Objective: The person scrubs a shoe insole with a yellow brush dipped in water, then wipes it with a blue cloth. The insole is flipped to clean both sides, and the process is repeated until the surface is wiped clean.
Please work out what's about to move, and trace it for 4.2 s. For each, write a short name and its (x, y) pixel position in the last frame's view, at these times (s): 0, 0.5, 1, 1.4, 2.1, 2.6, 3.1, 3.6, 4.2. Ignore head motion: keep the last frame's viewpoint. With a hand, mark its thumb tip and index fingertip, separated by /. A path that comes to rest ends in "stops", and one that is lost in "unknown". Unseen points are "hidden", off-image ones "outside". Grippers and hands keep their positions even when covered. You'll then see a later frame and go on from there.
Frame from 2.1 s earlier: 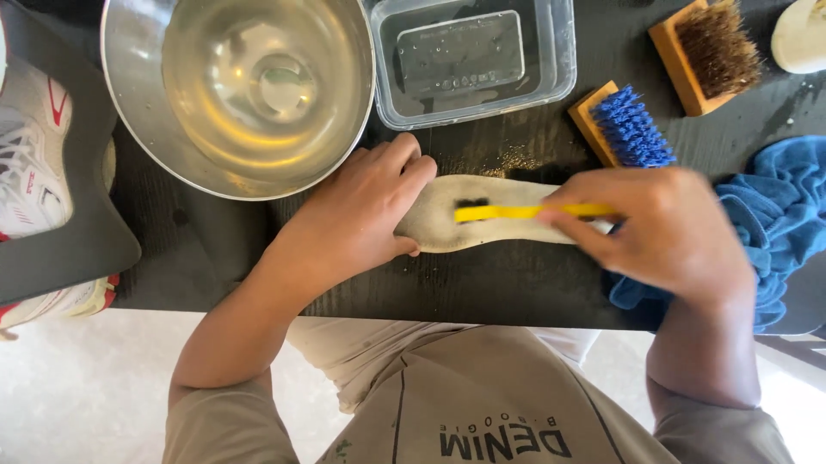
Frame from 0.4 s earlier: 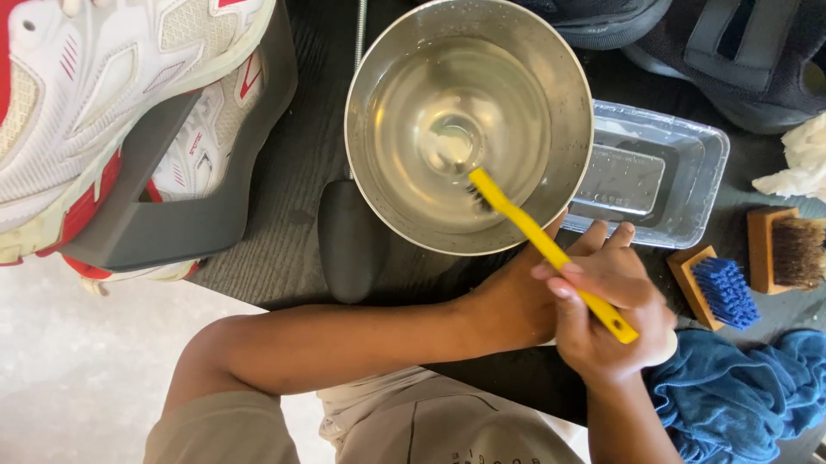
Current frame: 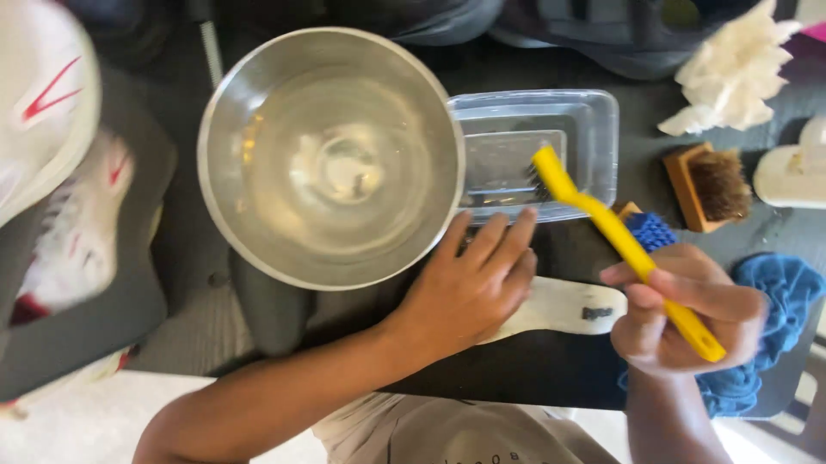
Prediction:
yellow long-handled brush: (626, 249) (605, 245) (625, 242) (612, 240) (589, 309) (532, 343) (550, 335) (540, 330) (543, 331)
off-white shoe insole: (542, 307) (558, 292) (566, 301) (544, 311) (500, 325) (491, 318) (495, 313) (492, 314) (487, 317)
left hand: (530, 274)/(521, 256) (545, 269)/(528, 252) (553, 308)/(541, 285) (505, 350)/(531, 303) (465, 360)/(462, 325) (427, 335)/(462, 315) (437, 335)/(462, 315) stops
right hand: (638, 289)/(667, 284) (603, 275)/(627, 267) (663, 266)/(648, 263) (647, 262)/(638, 229) (594, 264)/(623, 305) (551, 294)/(559, 329) (565, 284)/(593, 330) (556, 291)/(577, 328) (565, 290)/(593, 335)

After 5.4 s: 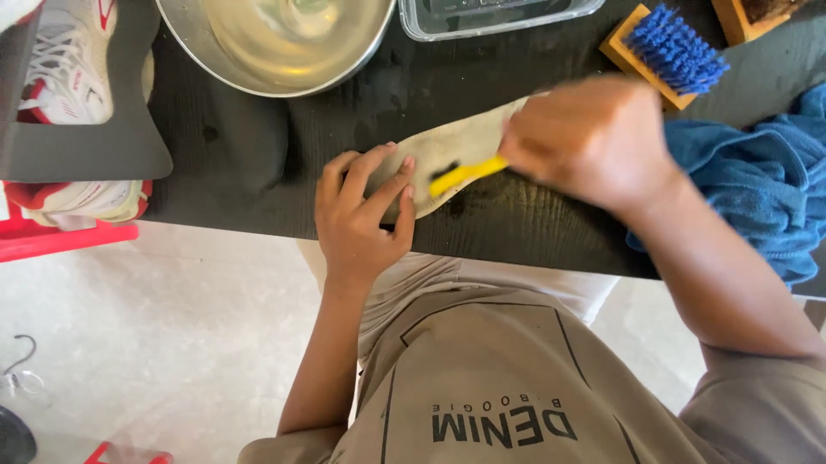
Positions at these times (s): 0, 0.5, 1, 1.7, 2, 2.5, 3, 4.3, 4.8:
yellow long-handled brush: (507, 160) (532, 119) (528, 148) (553, 127) (523, 156) (553, 125) (486, 174) (570, 121) (505, 168)
left hand: (403, 181)/(413, 165) (400, 186)/(409, 158) (393, 173)/(402, 154) (429, 200)/(415, 167) (431, 200)/(414, 167) (433, 205)/(417, 162) (441, 212)/(416, 165) (447, 213)/(420, 169) (449, 217)/(420, 186)
right hand: (516, 107)/(553, 152) (537, 72)/(561, 113) (551, 97)/(557, 138) (565, 80)/(581, 116) (535, 104)/(557, 145) (542, 73)/(578, 111) (471, 133)/(522, 158) (589, 68)/(611, 113) (509, 119)/(532, 142)

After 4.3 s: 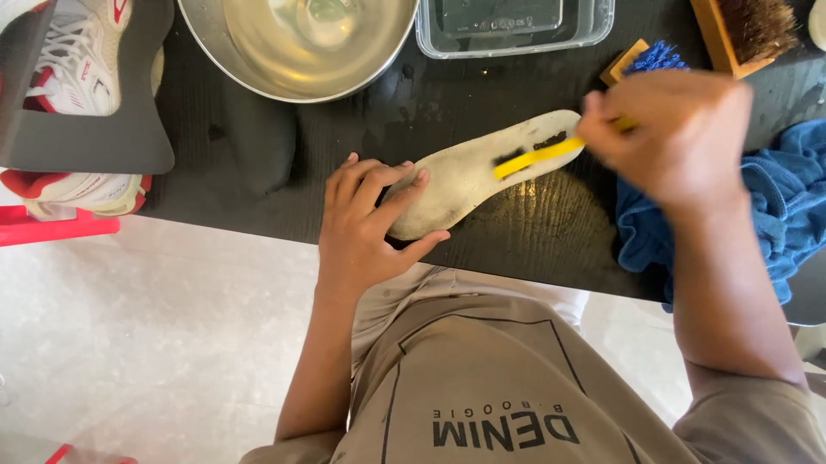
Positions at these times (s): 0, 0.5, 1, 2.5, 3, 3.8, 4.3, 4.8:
yellow long-handled brush: (572, 144) (508, 185) (533, 140) (581, 156) (544, 172) (556, 159) (513, 208) (525, 195)
off-white shoe insole: (480, 165) (475, 172) (480, 177) (474, 182) stops
left hand: (450, 225)/(426, 181) (451, 230)/(425, 198) (453, 239)/(398, 210) (437, 213)/(435, 192) (439, 204)/(463, 162) (423, 203)/(451, 159) stops
right hand: (592, 96)/(611, 139) (514, 138)/(535, 162) (542, 106)/(553, 136) (595, 87)/(635, 139) (573, 127)/(579, 166) (580, 124)/(585, 161) (539, 157)/(550, 194) (542, 146)/(554, 184)

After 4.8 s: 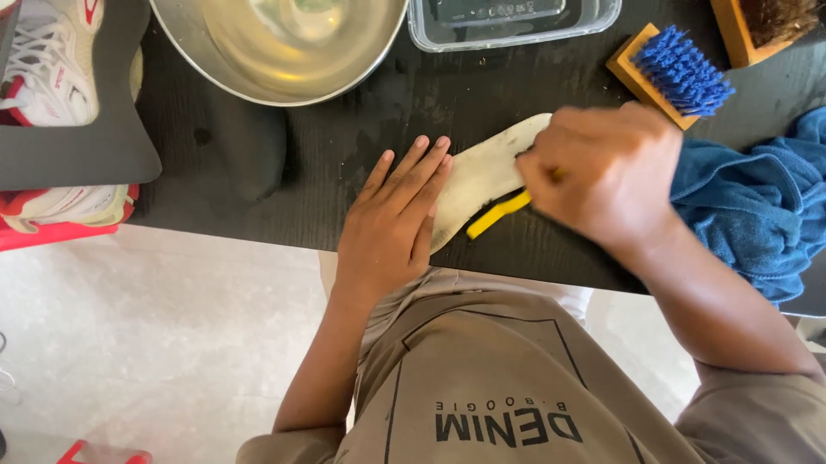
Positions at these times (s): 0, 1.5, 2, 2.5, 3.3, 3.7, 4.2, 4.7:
yellow long-handled brush: (530, 195) (534, 190) (513, 207) (530, 165) (525, 131) (603, 83) (613, 120) (548, 155)
off-white shoe insole: (475, 178) (472, 175) (476, 171) (468, 179) (479, 177) (483, 177) (491, 187) (486, 196)
left hand: (423, 204)/(451, 158) (422, 203)/(450, 158) (419, 201)/(447, 162) (408, 198)/(437, 175) (406, 192)/(402, 140) (450, 205)/(448, 181) (486, 210)/(473, 175) (499, 229)/(457, 188)
right hand: (548, 142)/(561, 183) (557, 140)/(572, 184) (537, 156)/(543, 194) (560, 125)/(569, 162) (555, 91)/(559, 138) (626, 43)/(655, 81) (658, 63)/(645, 106) (594, 101)/(601, 143)

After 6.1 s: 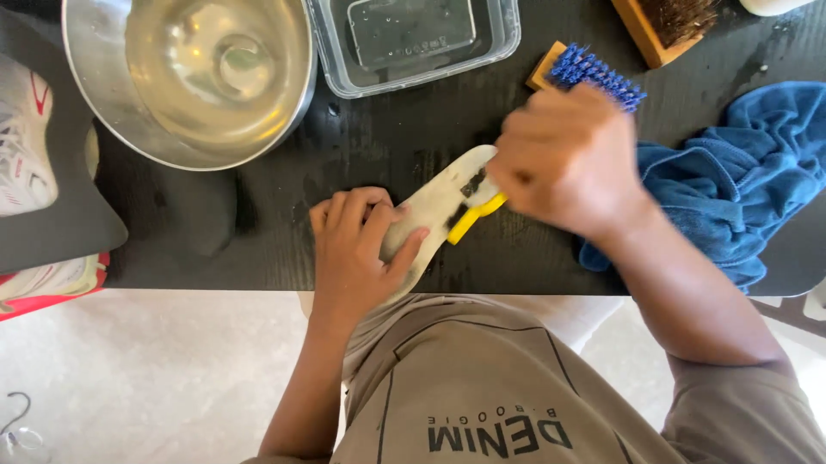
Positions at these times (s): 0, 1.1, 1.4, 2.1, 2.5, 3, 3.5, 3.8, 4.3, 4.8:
yellow long-handled brush: (503, 197) (476, 207) (460, 237) (509, 201) (490, 197) (532, 134) (493, 177) (487, 174) (573, 133) (523, 178)
off-white shoe insole: (434, 210) (422, 224) (420, 223) (424, 213) (422, 218) (434, 215) (434, 220) (432, 221) (440, 218) (438, 215)
left hand: (423, 227)/(402, 220) (371, 233)/(398, 209) (369, 234)/(397, 213) (407, 236)/(415, 211) (434, 249)/(414, 205) (437, 249)/(417, 207) (438, 251)/(416, 205) (441, 254)/(404, 191) (439, 248)/(427, 208) (440, 246)/(422, 208)
right hand: (533, 130)/(538, 171) (497, 150)/(509, 189) (482, 178)/(488, 213) (524, 140)/(536, 176) (519, 127)/(533, 170) (560, 90)/(579, 121) (525, 113)/(543, 151) (525, 114)/(537, 156) (601, 81)/(616, 117) (555, 117)/(570, 157)

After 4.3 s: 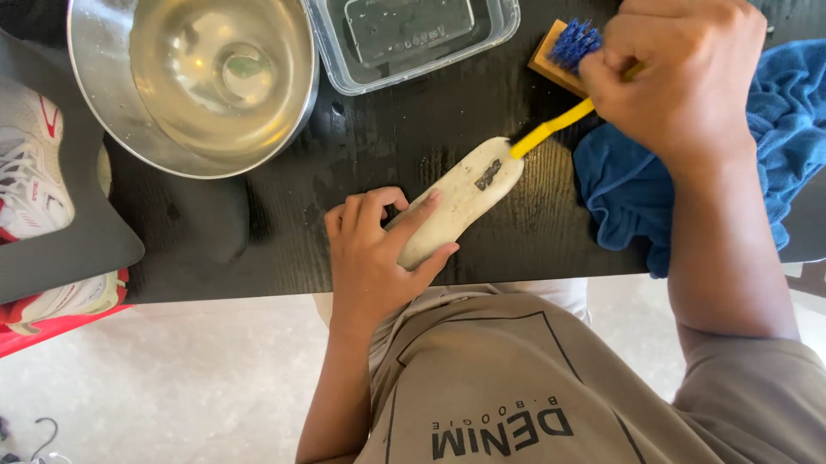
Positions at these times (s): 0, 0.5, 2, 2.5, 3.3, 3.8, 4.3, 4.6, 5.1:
yellow long-handled brush: (581, 108) (534, 158) (516, 133) (559, 121) (523, 168) (559, 85) (562, 102) (581, 99) (581, 99)
off-white shoe insole: (452, 206) (451, 202) (466, 192) (467, 190) (463, 192) (464, 198) (478, 215) (475, 217) (486, 220)
blue cloth: (768, 142) (768, 142) (768, 142) (768, 142) (768, 142) (768, 142) (768, 142) (768, 142) (694, 194)
left hand: (453, 237)/(438, 197) (454, 235)/(434, 197) (441, 225)/(433, 179) (444, 225)/(433, 181) (470, 249)/(433, 178) (463, 240)/(426, 184) (463, 240)/(456, 188) (436, 253)/(420, 234) (573, 313)/(580, 245)
right hand: (606, 52)/(624, 88) (562, 93)/(581, 132) (521, 73)/(542, 116) (584, 52)/(612, 92) (516, 97)/(551, 142) (560, 14)/(607, 67) (588, 99)/(620, 70) (608, 207)/(658, 181) (588, 341)/(589, 318)

